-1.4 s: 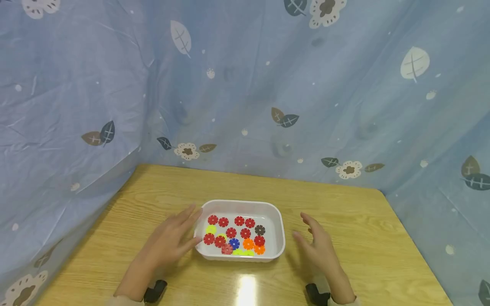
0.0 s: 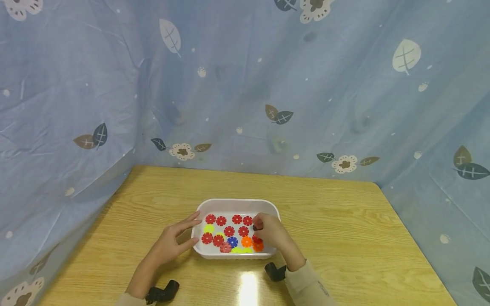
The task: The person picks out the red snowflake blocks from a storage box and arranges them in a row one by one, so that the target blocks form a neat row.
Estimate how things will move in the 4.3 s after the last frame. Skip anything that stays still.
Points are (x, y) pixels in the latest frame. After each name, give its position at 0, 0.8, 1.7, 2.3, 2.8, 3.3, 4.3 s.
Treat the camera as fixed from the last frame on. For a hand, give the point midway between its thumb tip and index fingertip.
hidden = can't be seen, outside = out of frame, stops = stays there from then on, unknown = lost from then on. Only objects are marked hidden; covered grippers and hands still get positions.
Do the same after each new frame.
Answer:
red snowflake block: (257, 239) (255, 240) (256, 229) (282, 218) (300, 221) (299, 228) (299, 231)
right hand: (255, 231) (258, 240) (257, 230) (284, 219) (304, 222) (303, 228) (298, 220)

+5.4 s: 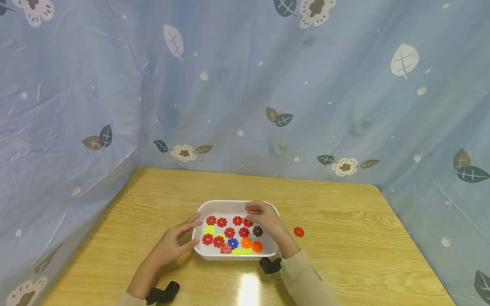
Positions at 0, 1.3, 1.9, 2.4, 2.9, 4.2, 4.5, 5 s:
red snowflake block: (248, 223) (248, 221) (247, 223) (249, 219) (250, 214) (310, 227) (312, 231) (311, 233)
right hand: (247, 212) (249, 222) (250, 227) (248, 223) (251, 215) (314, 227) (316, 231) (316, 234)

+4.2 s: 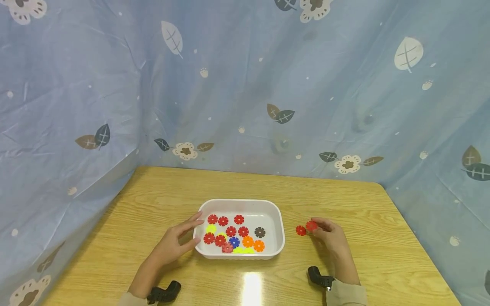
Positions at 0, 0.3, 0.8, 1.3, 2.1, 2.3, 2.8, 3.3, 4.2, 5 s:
red snowflake block: (243, 231) (243, 231) (243, 231) (243, 231) (243, 231) (243, 231) (243, 231) (242, 231) (243, 228) (244, 218)
right hand: (315, 225) (318, 230) (318, 232) (316, 218) (264, 217) (250, 214) (241, 222) (241, 231) (241, 232) (245, 219)

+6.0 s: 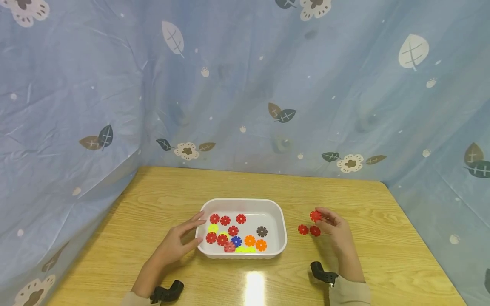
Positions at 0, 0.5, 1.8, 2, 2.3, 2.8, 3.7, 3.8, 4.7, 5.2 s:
red snowflake block: (315, 216) (327, 228) hidden hidden (325, 233) stops
right hand: (318, 215) (329, 228) (307, 214) (298, 214) (282, 217) (243, 227) (229, 247) (229, 248) (229, 250) (231, 241)

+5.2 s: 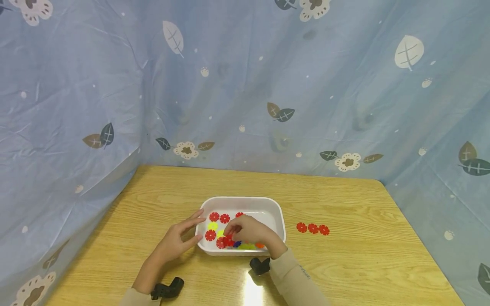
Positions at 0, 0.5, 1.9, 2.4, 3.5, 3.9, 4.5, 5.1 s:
red snowflake block: (229, 241) (248, 225) (329, 222) (335, 229) stops
right hand: (231, 239) (250, 225) (333, 221) (342, 228) (323, 213) (290, 214) (249, 209) (240, 210)

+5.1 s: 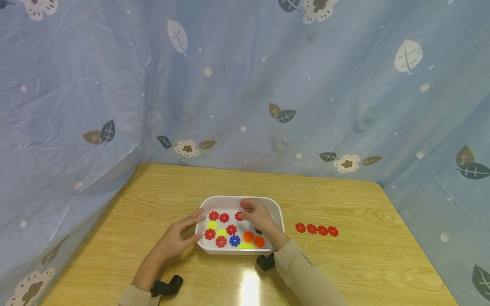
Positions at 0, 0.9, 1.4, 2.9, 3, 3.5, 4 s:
red snowflake block: (239, 217) (240, 218) (239, 219) (270, 210) (277, 210) (315, 215) (339, 221)
right hand: (240, 210) (240, 220) (241, 223) (274, 209) (282, 210) (320, 214) (345, 220)

